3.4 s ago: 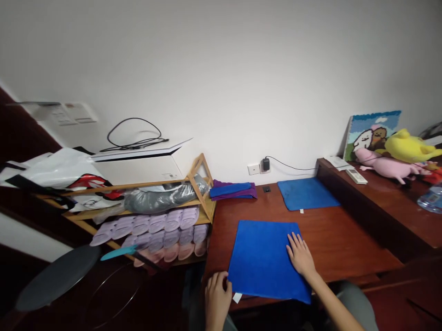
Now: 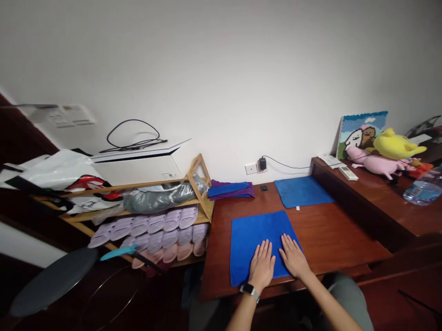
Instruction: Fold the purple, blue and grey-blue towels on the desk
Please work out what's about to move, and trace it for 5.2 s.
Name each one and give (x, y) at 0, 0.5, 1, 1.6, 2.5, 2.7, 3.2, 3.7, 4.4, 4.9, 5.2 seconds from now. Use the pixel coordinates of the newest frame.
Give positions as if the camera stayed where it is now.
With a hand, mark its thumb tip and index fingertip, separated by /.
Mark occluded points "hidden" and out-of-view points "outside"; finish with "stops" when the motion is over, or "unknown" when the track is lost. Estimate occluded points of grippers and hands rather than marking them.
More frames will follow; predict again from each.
left hand: (271, 256)/(270, 240) (236, 262)/(232, 249) (258, 252)/(255, 239) (268, 239)/(266, 228) (272, 226)/(271, 216) (259, 225)/(258, 216) (245, 225)/(243, 215) (248, 226)/(245, 218) (269, 227)/(267, 218) (237, 229)/(234, 219) (271, 224)/(269, 214)
right hand: (278, 249)/(279, 235) (280, 250)/(282, 237) (282, 250)/(283, 237) (277, 239)/(279, 228) (274, 224)/(275, 215) stops

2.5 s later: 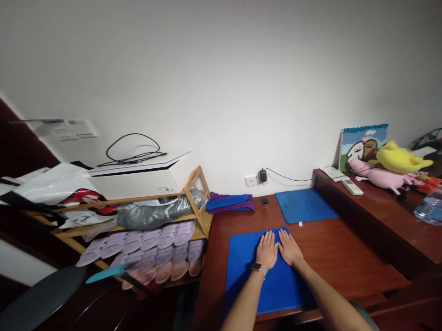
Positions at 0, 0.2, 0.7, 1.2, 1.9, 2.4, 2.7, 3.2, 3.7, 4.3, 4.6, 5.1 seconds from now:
left hand: (275, 244)/(274, 232) (261, 243)/(259, 232) (245, 243)/(243, 231) (249, 243)/(246, 234) (271, 245)/(269, 234) (237, 247)/(234, 236) (273, 242)/(271, 230) (232, 246)/(229, 236) (245, 268)/(242, 253) (272, 272)/(270, 256) (253, 275)/(250, 259) (267, 273)/(263, 255)
right hand: (277, 242)/(278, 231) (277, 242)/(278, 231) (277, 241)/(279, 231) (277, 241)/(279, 231) (278, 242)/(279, 231) (278, 241)/(280, 231) (278, 242)/(280, 232) (278, 241)/(280, 231) (278, 242)/(280, 231) (279, 271)/(279, 255) (278, 270)/(279, 254) (283, 273)/(285, 255)

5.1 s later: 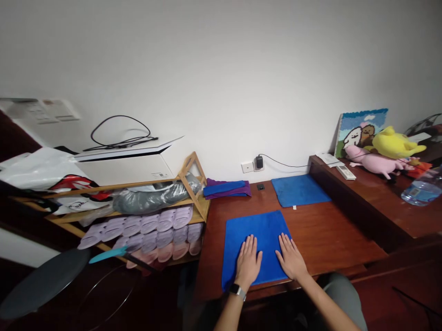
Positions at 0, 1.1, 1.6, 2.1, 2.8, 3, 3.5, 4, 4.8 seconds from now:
square blue towel: (260, 246) (258, 250) (269, 249) (296, 282) (322, 293) (330, 282) (311, 186) (297, 182) (297, 189)
left hand: (260, 251)/(257, 236) (228, 301)/(232, 286) (223, 277)/(228, 266) (231, 259)/(230, 255) (245, 267)/(252, 277) (256, 263)/(255, 264) (276, 172)/(275, 172) (280, 196)/(283, 198) (249, 206)/(253, 206)
right hand: (275, 251)/(278, 235) (295, 283)/(285, 269) (317, 259)/(309, 251) (348, 248)/(343, 243) (398, 264)/(385, 255) (409, 264)/(394, 254) (341, 162)/(337, 162) (325, 193)/(320, 190) (295, 228)/(293, 226)

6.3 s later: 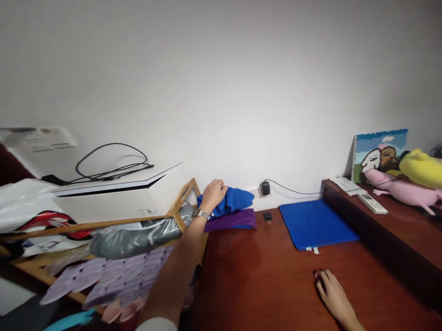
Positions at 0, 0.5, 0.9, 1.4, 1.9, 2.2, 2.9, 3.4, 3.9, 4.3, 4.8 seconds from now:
long blue towel: (229, 200) (263, 307) outside outside outside outside outside (301, 257) (287, 308) (291, 312) (287, 321)
left hand: (222, 183)/(223, 186) (245, 230)/(244, 232) (258, 272)/(255, 269) outside/(268, 299) outside outside outside (189, 259)/(188, 255) outside outside (221, 297)/(225, 284)
right hand: (318, 279)/(316, 278) (272, 287)/(271, 272) (278, 301)/(273, 281) (288, 280)/(283, 274) (310, 278)/(294, 264) (365, 253)/(359, 255) outside (441, 219)/(437, 225) (392, 315)/(390, 313) outside/(394, 326) (330, 301)/(323, 284)

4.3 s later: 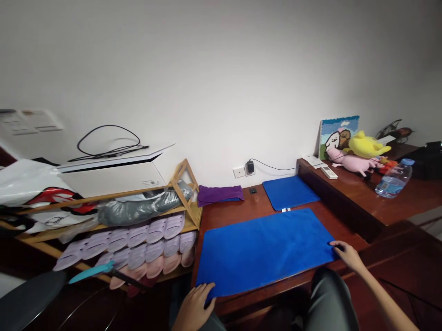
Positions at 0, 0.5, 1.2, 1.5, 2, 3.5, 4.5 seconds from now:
left hand: (211, 296)/(217, 286) (215, 245)/(217, 238) (217, 239)/(214, 230) (217, 239)/(213, 229) (215, 238)/(212, 229) (213, 241)/(210, 231) (233, 263)/(232, 248)
right hand: (335, 247)/(330, 246) (293, 237)/(290, 230) (245, 232)/(245, 223) (294, 219)/(296, 212) (287, 217)/(288, 209) (287, 221)/(288, 213) (272, 252)/(272, 239)

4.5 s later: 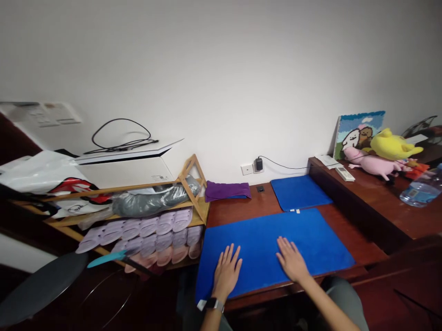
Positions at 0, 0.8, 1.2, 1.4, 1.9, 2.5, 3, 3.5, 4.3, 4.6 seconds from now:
left hand: (238, 261)/(238, 247) (229, 251)/(228, 239) (218, 252)/(215, 241) (218, 242)/(217, 233) (220, 235)/(218, 225) stops
right hand: (279, 254)/(278, 240) (260, 252)/(260, 238) (320, 243)/(320, 232) (297, 235)/(298, 225) (291, 221)/(293, 213) (283, 219)/(282, 210) (299, 221)/(300, 212) (305, 217)/(306, 210) (316, 220)/(318, 212) (314, 218)/(316, 211)

